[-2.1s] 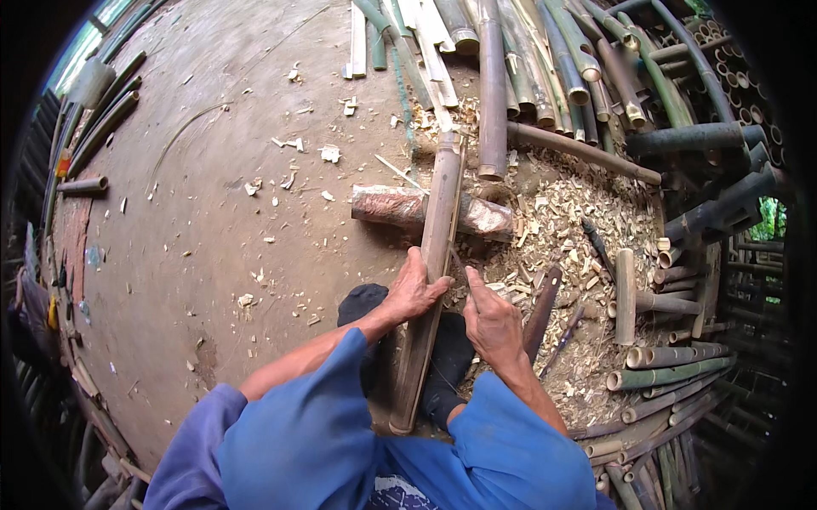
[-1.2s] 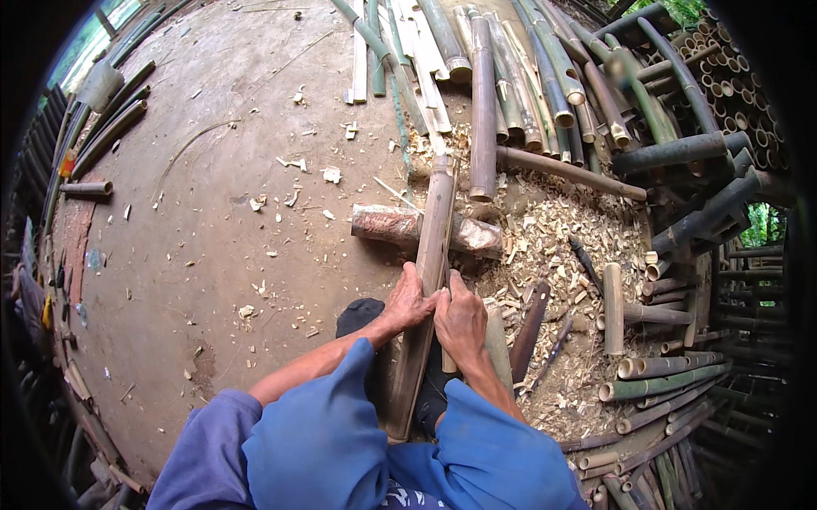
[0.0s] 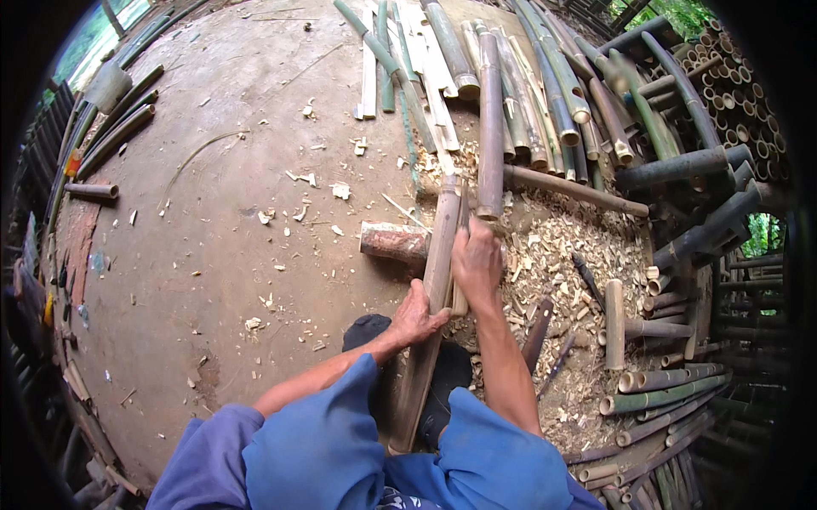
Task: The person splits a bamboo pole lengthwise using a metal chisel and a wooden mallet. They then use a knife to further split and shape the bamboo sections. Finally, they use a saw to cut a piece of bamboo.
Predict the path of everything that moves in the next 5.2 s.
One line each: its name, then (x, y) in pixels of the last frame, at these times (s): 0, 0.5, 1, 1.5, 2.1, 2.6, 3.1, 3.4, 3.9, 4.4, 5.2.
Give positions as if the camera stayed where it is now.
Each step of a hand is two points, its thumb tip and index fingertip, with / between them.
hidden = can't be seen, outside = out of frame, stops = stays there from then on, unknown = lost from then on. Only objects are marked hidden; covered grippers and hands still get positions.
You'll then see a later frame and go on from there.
brown slotted bamboo pole: (430, 307) (435, 309) (432, 309) (434, 310) (437, 308) (431, 310) (438, 310) (439, 294) (446, 245) stops
curved knife with wooden handle: (461, 242) (473, 316) (460, 320) (474, 249) (483, 229) (456, 314) (478, 214) (500, 303) (469, 337) (466, 353) (460, 328)
left hand: (451, 315)/(426, 293) (448, 312)/(434, 287) (451, 311)/(422, 292) (449, 316)/(425, 295) (447, 307)/(431, 287) (443, 310)/(438, 293) (444, 327)/(427, 300) (430, 357)/(414, 322) (442, 315)/(423, 288) (442, 322)/(425, 304) (438, 323)/(424, 307)
right hand: (473, 231)/(469, 238) (473, 305)/(463, 292) (465, 308)/(456, 302) (476, 235)/(468, 232) (477, 216)/(472, 226) (457, 307)/(456, 296) (475, 197)/(470, 197) (489, 306)/(497, 277) (459, 339)/(462, 317) (460, 351)/(459, 333) (456, 329)/(456, 312)

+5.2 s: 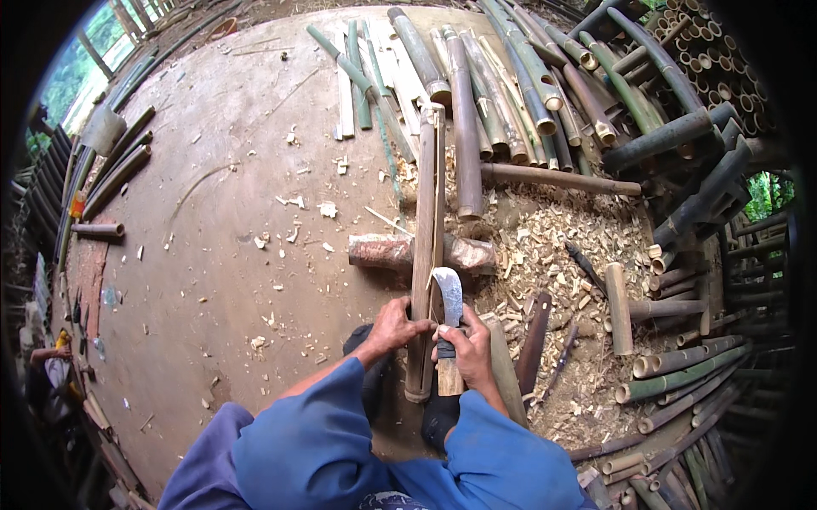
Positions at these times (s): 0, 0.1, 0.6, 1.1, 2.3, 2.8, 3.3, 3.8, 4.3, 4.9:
curved knife with wooden handle: (449, 328) (450, 325) (450, 297) (458, 235) (444, 340) (443, 330) (443, 337) (439, 310) (440, 309) (444, 273)
left hand: (432, 326)/(418, 312) (431, 326)/(419, 312) (431, 325)/(421, 311) (435, 327)/(422, 311) (438, 324)/(415, 303) (441, 319)/(415, 298) stops
right hand: (445, 329)/(445, 313) (444, 321)/(444, 303) (444, 289)/(440, 276) (454, 234)/(451, 223) (442, 361)/(448, 318) (435, 336)/(451, 301) (440, 353)/(449, 311) (429, 321)/(445, 287) (435, 320)/(449, 282) (438, 282)/(454, 246)

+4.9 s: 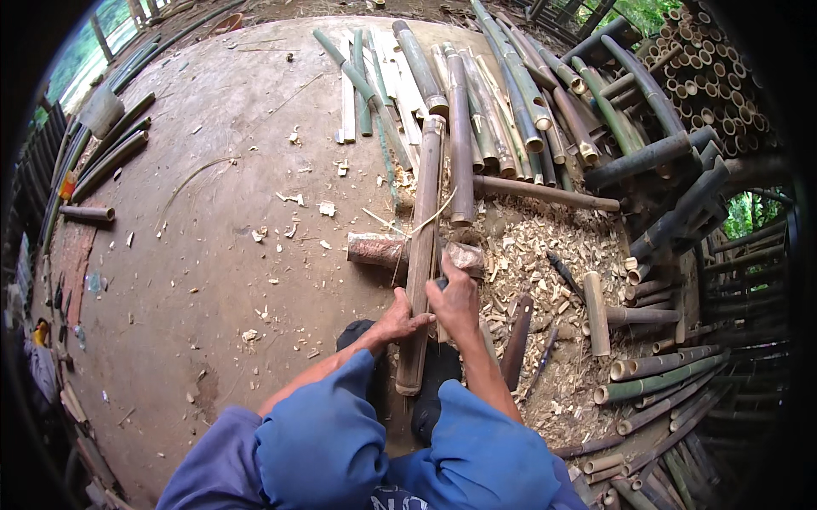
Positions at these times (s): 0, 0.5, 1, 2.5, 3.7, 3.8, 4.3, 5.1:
curved knife with wooden handle: (442, 274) (455, 206) (459, 313) (452, 241) (438, 319) (439, 319) (447, 285) (454, 326)
left hand: (437, 318)/(409, 297) (440, 321)/(413, 299) (436, 321)/(418, 296) (436, 319)/(409, 299) (422, 323)/(418, 309) (422, 322)/(418, 309) (428, 324)/(422, 310) (432, 324)/(416, 304)
right hand: (436, 282)/(452, 249) (448, 205)/(464, 178) (453, 309)/(453, 292) (447, 230)/(447, 223) (433, 331)/(440, 299) (432, 329)/(439, 297) (437, 291)/(447, 261) (449, 320)/(447, 312)

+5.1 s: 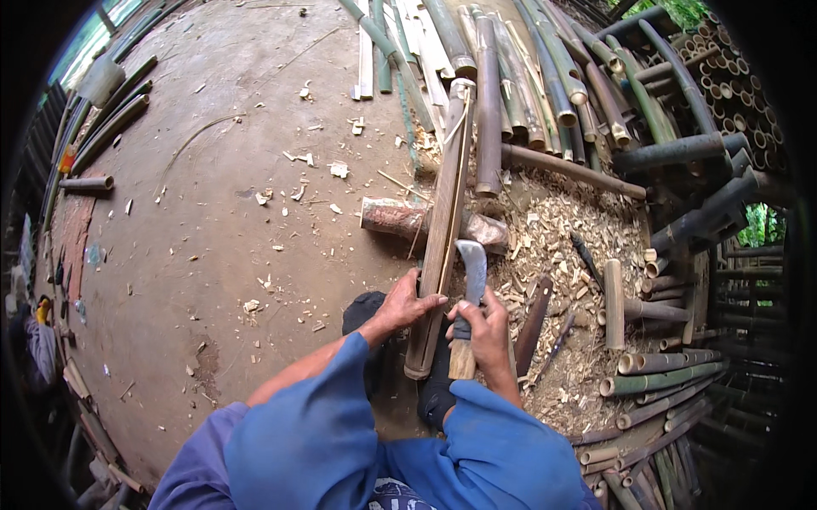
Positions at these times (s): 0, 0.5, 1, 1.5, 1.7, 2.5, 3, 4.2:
brown slotted bamboo pole: (443, 224) (448, 224) (445, 221) (445, 222) (446, 221) (448, 221) (495, 172) (464, 232)
curved knife with wooden handle: (470, 306) (471, 283) (502, 205) (467, 278) (468, 238) (529, 184) (536, 275) (541, 281)
left hand: (443, 299)/(427, 275) (441, 298)/(427, 279) (442, 299)/(426, 274) (446, 285)/(430, 269) (444, 286)/(429, 269) (451, 287)/(429, 260) (499, 211)/(498, 204) (474, 298)/(462, 240)
right hand: (465, 299)/(463, 289) (462, 278)/(459, 271) (500, 195)/(494, 190) (463, 268)/(459, 263) (465, 227)/(461, 220) (521, 178)/(528, 160) (529, 282)/(553, 263) (490, 241)/(487, 228)

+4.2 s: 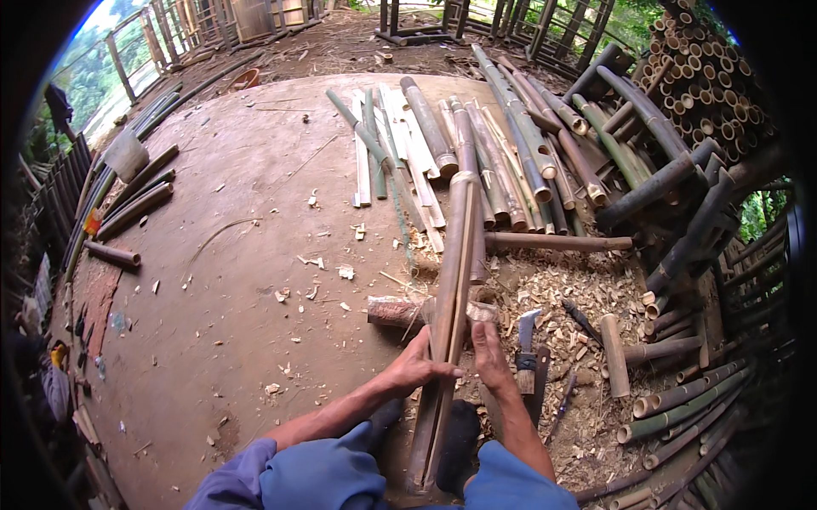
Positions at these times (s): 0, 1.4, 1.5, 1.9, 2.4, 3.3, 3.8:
brown slotted bamboo pole: (449, 319) (425, 348) (425, 348) (426, 348) (435, 337) (432, 350) (433, 350)
curved knife with wooden handle: (526, 349) (535, 357) (537, 355) (478, 379) (476, 390) (459, 395) (457, 335)
left hand: (463, 373)/(451, 325) (306, 267)/(312, 271) (290, 263)/(294, 266) (425, 389)/(421, 375) (440, 380)/(423, 357) (441, 386)/(431, 359) (442, 388)/(437, 356)
right hand: (474, 323)/(473, 312) (524, 362)/(530, 358) (531, 360)/(532, 358) (474, 371)/(471, 360) (468, 387)/(470, 369) (457, 388)/(448, 373) (454, 325)/(448, 314)

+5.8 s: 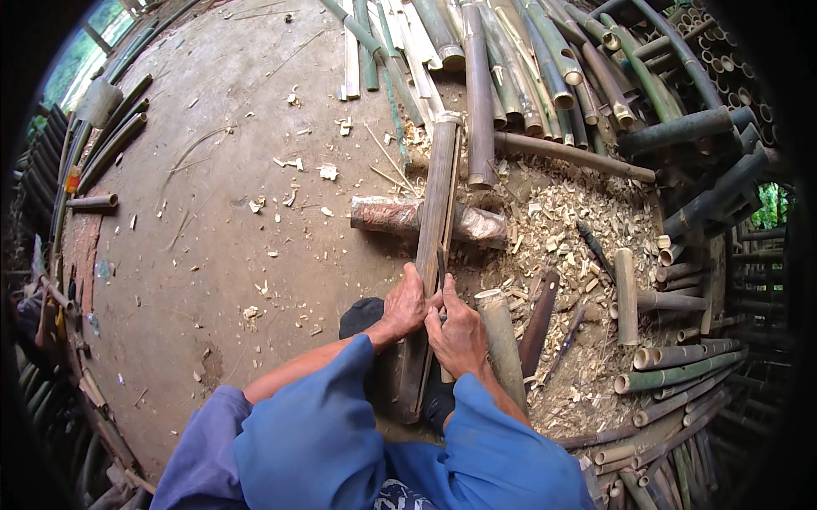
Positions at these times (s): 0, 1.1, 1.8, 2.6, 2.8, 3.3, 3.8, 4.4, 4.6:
curved knife with wooden handle: (443, 303) (452, 248) (470, 167) (460, 311) (458, 282) (474, 186) (489, 206) (450, 312) (449, 310)
left hand: (445, 292)/(414, 277) (446, 286)/(419, 268) (454, 291)/(424, 273) (446, 295)/(414, 276) (445, 292)/(413, 277) (443, 297)/(415, 278) (443, 291)/(432, 269) (434, 306)/(428, 287) (435, 307)/(426, 289)
right hand: (433, 309)/(449, 276) (449, 248)/(461, 224) (463, 153)/(463, 150) (452, 302)/(450, 287) (453, 269)/(449, 269) (466, 164)/(465, 169) (479, 200)/(478, 176) (444, 328)/(454, 289) (442, 325)/(453, 287)

